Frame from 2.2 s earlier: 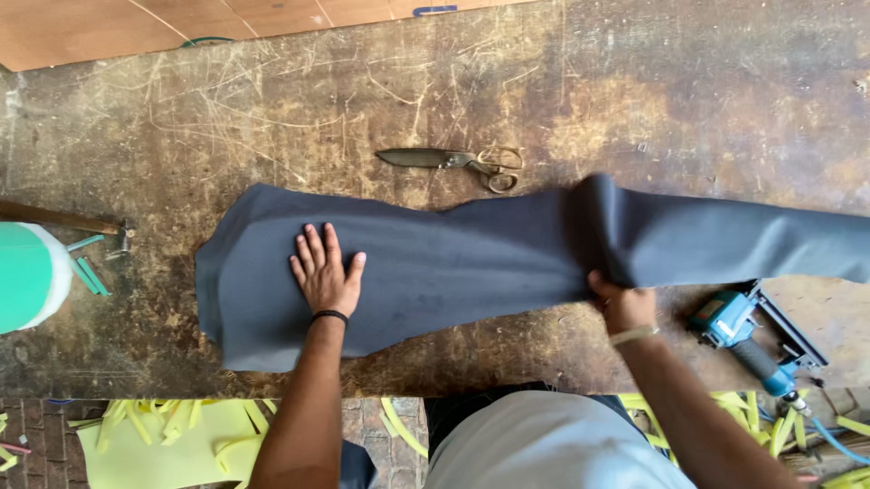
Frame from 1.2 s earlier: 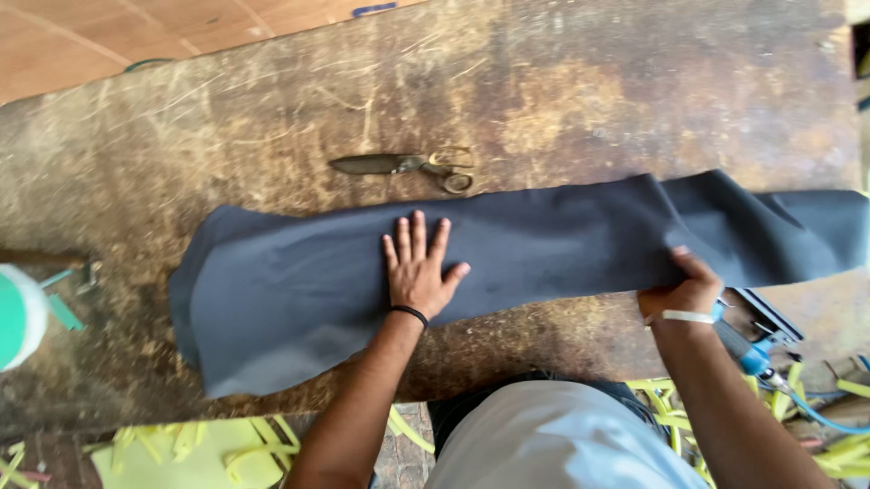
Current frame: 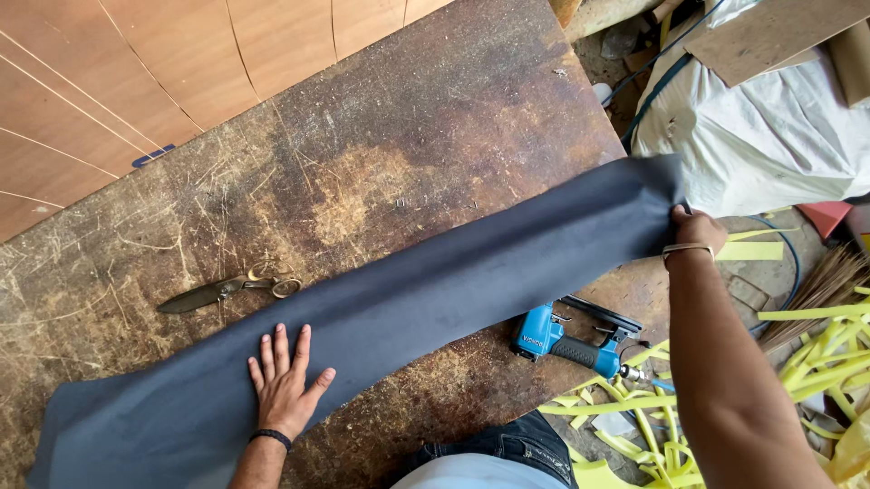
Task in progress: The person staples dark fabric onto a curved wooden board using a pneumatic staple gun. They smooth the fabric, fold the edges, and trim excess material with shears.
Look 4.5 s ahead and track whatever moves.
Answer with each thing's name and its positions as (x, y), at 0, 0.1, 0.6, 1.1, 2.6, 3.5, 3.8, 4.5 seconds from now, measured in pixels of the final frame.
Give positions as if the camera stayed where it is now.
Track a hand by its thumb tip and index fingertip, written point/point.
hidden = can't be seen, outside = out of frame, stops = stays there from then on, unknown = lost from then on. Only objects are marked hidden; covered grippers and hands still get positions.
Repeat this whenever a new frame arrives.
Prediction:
dark grey fabric with white backing: (374, 319) (378, 320) (379, 322) (368, 320) (316, 367) (249, 380) (256, 382) (259, 384)
blue pneumatic staple gun: (571, 340) (571, 340) (571, 340) (571, 340) (571, 340) (571, 340) (571, 340) (591, 234)
left hand: (334, 371)/(306, 329) (334, 371)/(307, 329) (329, 367)/(308, 326) (318, 365)/(300, 325) (19, 485)/(59, 485) outside (62, 478)/(31, 469) (476, 341)/(444, 272)
right hand: (678, 205)/(685, 205) (671, 208)/(680, 212) (674, 221)/(684, 221) (670, 214)/(676, 217) (492, 327)/(468, 261) (348, 389)/(339, 380) (404, 384)/(409, 361) (583, 266)/(590, 235)

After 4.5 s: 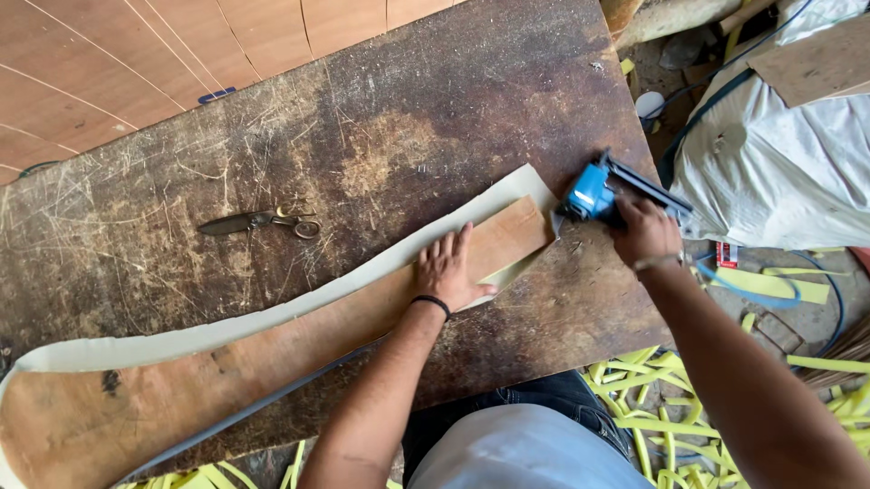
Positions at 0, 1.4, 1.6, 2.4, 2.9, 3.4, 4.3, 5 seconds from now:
dark grey fabric with white backing: (292, 307) (328, 305) (335, 294) (285, 305) (293, 299) (278, 296) (282, 303) (288, 296)
curved wooden board: (279, 356) (322, 344) (328, 331) (277, 345) (290, 337) (278, 334) (274, 344) (280, 336)
blue pneumatic staple gun: (618, 197) (620, 154) (620, 154) (620, 154) (620, 154) (620, 154) (568, 234) (614, 210)
left hand: (490, 291)/(464, 224) (531, 224)/(503, 207) (529, 226)/(504, 204) (529, 237)/(531, 222) (523, 249)/(525, 232) (538, 264)/(524, 233) (542, 262)/(517, 225) (547, 254)/(523, 218)
right hand: (605, 229)/(616, 197) (558, 235)/(573, 245) (569, 234)/(580, 244) (523, 282)/(524, 274) (546, 282)/(548, 264) (534, 289)/(526, 287) (564, 240)/(568, 247) (593, 221)/(610, 216)

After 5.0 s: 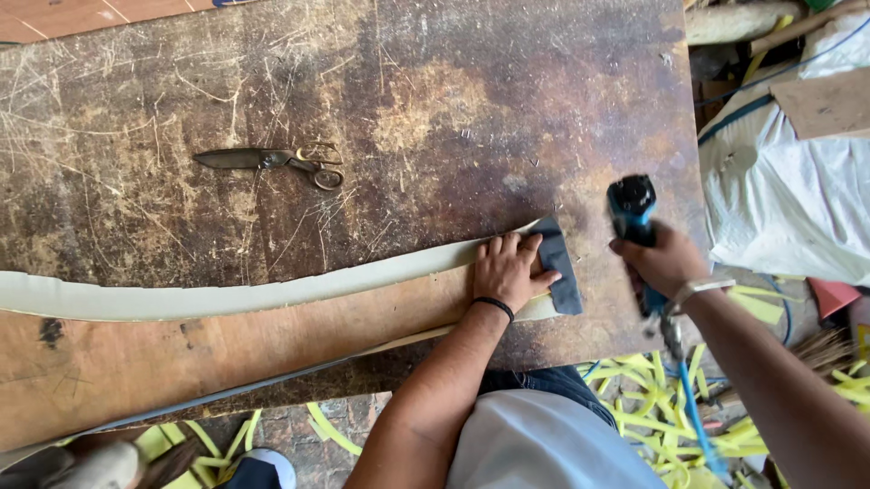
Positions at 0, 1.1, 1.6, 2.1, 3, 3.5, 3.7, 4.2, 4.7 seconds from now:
dark grey fabric with white backing: (258, 295) (294, 307) (278, 306) (269, 295) (290, 296) (286, 297) (288, 298) (287, 304) (297, 303)
curved wooden board: (245, 342) (284, 353) (279, 353) (255, 346) (288, 342) (283, 343) (286, 344) stops
blue pneumatic staple gun: (642, 244) (656, 218) (656, 218) (656, 218) (617, 284) (609, 278) (607, 279) (644, 202) (633, 202)
left hand: (557, 279)/(535, 235) (540, 269)/(535, 227) (556, 277)/(564, 240) (552, 280)/(555, 246) (564, 278)/(573, 226) (569, 280)/(574, 223) (569, 279)/(555, 212) (540, 240)/(519, 205) (536, 226)/(524, 197)
right hand: (612, 251)/(629, 246) (570, 286)/(571, 283) (550, 308)/(546, 298) (565, 312)/(551, 305) (599, 288)/(599, 289) (592, 283)/(597, 290) (592, 283)/(591, 285) (625, 229)/(652, 179) (533, 242)/(565, 227)

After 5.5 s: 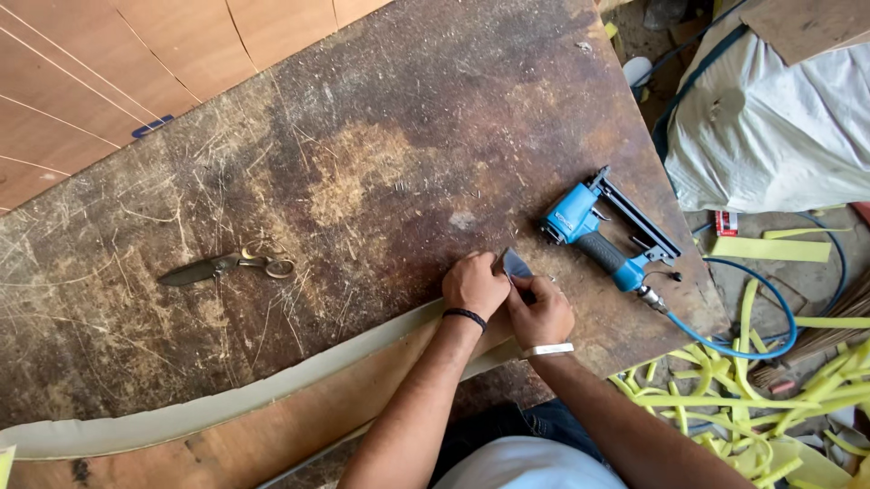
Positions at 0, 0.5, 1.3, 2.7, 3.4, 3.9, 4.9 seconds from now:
dark grey fabric with white backing: (252, 395) (250, 397) (237, 378) (247, 380) (262, 382) (268, 381) (253, 379)
curved wooden board: (258, 436) (269, 432) (239, 423) (243, 429) (262, 429) (268, 425) (252, 424)
blue pneumatic staple gun: (604, 231) (604, 231) (593, 213) (594, 242) (609, 254) stops
left hand: (499, 265)/(493, 264) (518, 266)/(514, 267) (511, 309)/(510, 278) (524, 314)/(522, 301) (531, 332)/(541, 304) (525, 327)/(528, 325) (529, 311)/(516, 275)
right hand: (508, 286)/(518, 285) (497, 317)/(503, 304) (581, 259)/(606, 205) (589, 283)/(607, 236) (540, 338)/(540, 334) (550, 337)/(546, 348) (541, 283)/(517, 303)

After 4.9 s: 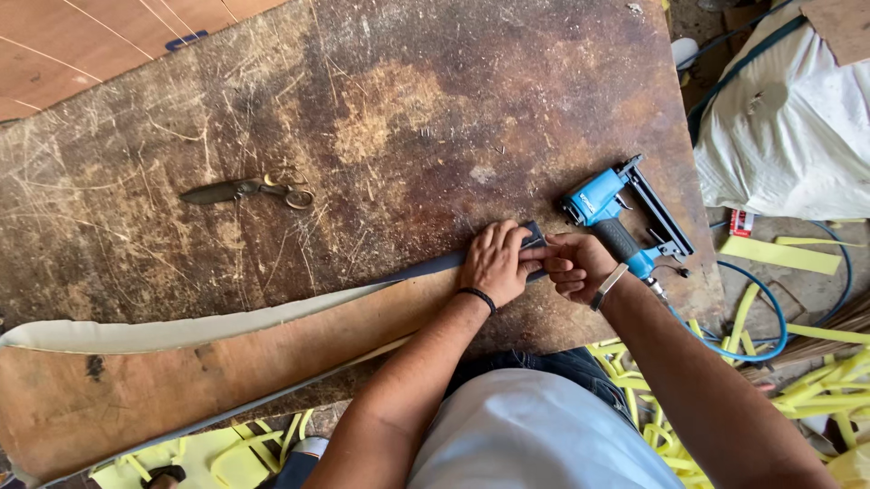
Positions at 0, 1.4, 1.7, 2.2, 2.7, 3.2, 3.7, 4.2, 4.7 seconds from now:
dark grey fabric with white backing: (258, 318) (257, 326) (252, 320) (261, 320) (309, 308) (351, 276) (349, 246) (344, 268) (256, 238)
curved wooden board: (258, 360) (258, 369) (252, 367) (252, 367) (311, 349) (355, 320) (358, 301) (355, 309) (258, 291)
blue pneumatic staple gun: (620, 213) (580, 286) (576, 286) (586, 303) (557, 305) (437, 345) (308, 327) (199, 371) (148, 331)
left hand: (534, 266)/(524, 230) (523, 264)/(520, 255) (512, 268)/(519, 255) (399, 290)/(406, 275) (152, 397)/(124, 400) (136, 381)/(117, 403) (217, 370)/(230, 373) (176, 311)/(169, 302) (187, 279)/(184, 285)
right hand: (549, 238)/(524, 258) (580, 309)/(598, 306) (575, 307)/(597, 303) (586, 323)/(602, 329) (570, 298)/(573, 303) (474, 355)/(504, 365) (376, 337)/(395, 310) (310, 360)/(289, 328) (192, 260)/(213, 270)

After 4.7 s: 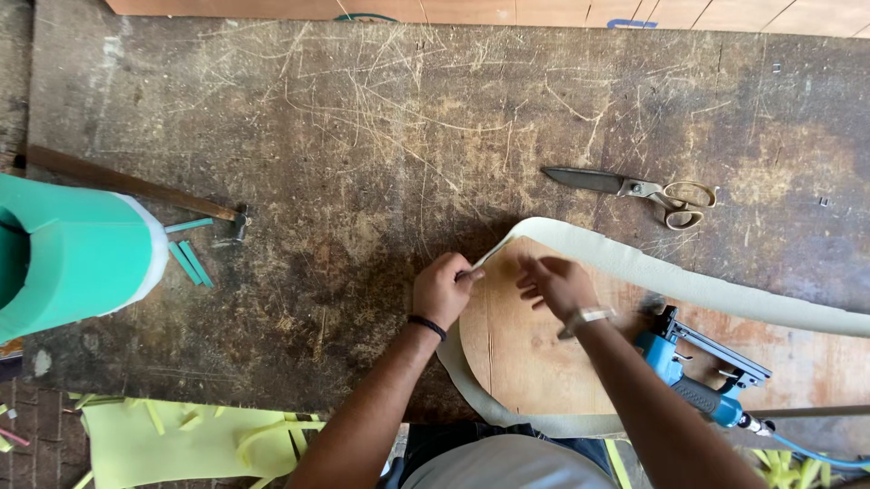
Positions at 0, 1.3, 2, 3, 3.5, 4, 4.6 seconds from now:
dark grey fabric with white backing: (687, 285) (688, 305) (707, 314) (709, 311) (711, 270) (714, 293) (689, 289)
curved wooden board: (625, 333) (626, 386) (601, 370) (606, 384) (660, 298) (643, 299) (612, 296)
blue pneumatic staple gun: (693, 367) (693, 367) (625, 363) (560, 318) (686, 340) (679, 346) (666, 343)
left hand: (479, 270)/(465, 273) (536, 304)/(535, 294) (535, 290)/(530, 261) (524, 300)/(521, 265) (501, 243)/(487, 223) (505, 364)/(485, 363) (520, 377)/(517, 375)
right hand: (524, 258)/(520, 275) (545, 299)/(536, 304) (622, 362)/(642, 337) (560, 311)/(584, 328) (686, 374)/(701, 320) (675, 366)/(679, 334) (487, 373)/(518, 359)

